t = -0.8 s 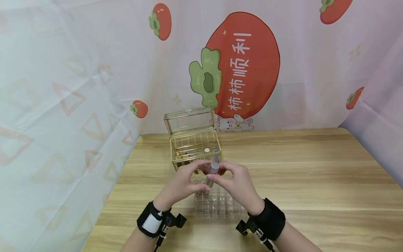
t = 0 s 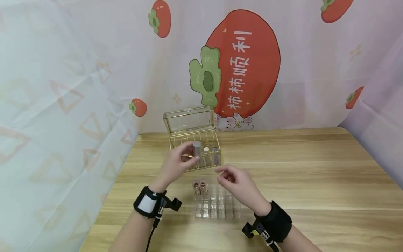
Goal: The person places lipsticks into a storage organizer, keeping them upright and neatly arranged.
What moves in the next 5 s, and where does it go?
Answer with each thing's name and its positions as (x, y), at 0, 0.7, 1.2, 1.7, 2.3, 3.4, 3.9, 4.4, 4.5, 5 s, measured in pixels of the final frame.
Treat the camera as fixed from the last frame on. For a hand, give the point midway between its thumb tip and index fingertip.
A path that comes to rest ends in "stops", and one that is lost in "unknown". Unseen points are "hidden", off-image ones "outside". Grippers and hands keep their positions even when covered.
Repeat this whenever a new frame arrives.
gray-mauve lipstick tube: (198, 153) (188, 138) (189, 141) (190, 145) (191, 150) stops
red lipstick with clear cap and gold base: (204, 188) (204, 188) (204, 188) (204, 188) (204, 188) (202, 188) (203, 181) (209, 166) (210, 166) (213, 166)
left hand: (195, 152) (187, 138) (188, 141) (190, 145) (191, 148) (175, 158) (176, 160) (203, 166) (208, 167) (211, 165)
right hand: (212, 175) (211, 199) (212, 199) (213, 199) (213, 199) (199, 188) (198, 180) (207, 164) stops

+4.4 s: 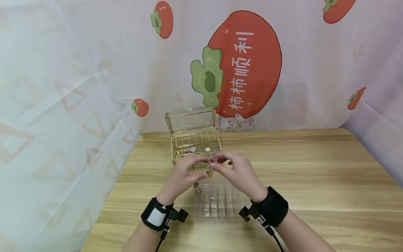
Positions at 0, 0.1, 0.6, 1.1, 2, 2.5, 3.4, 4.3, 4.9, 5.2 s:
red lipstick with clear cap and gold base: (210, 167) (211, 166) (214, 166) (197, 142) (199, 143) (199, 148) (201, 152) stops
red lipstick with clear cap and gold base: (197, 188) (197, 188) (197, 188) (197, 188) (197, 188) (197, 188) (197, 188) (197, 181) (215, 164) (218, 165)
left hand: (204, 166) (209, 167) (213, 165) (198, 142) (198, 139) (199, 144) (192, 144) (184, 157) (211, 168) (214, 167)
right hand: (208, 164) (208, 164) (211, 165) (213, 187) (217, 205) (217, 205) (201, 190) (190, 184) (209, 165) (213, 169)

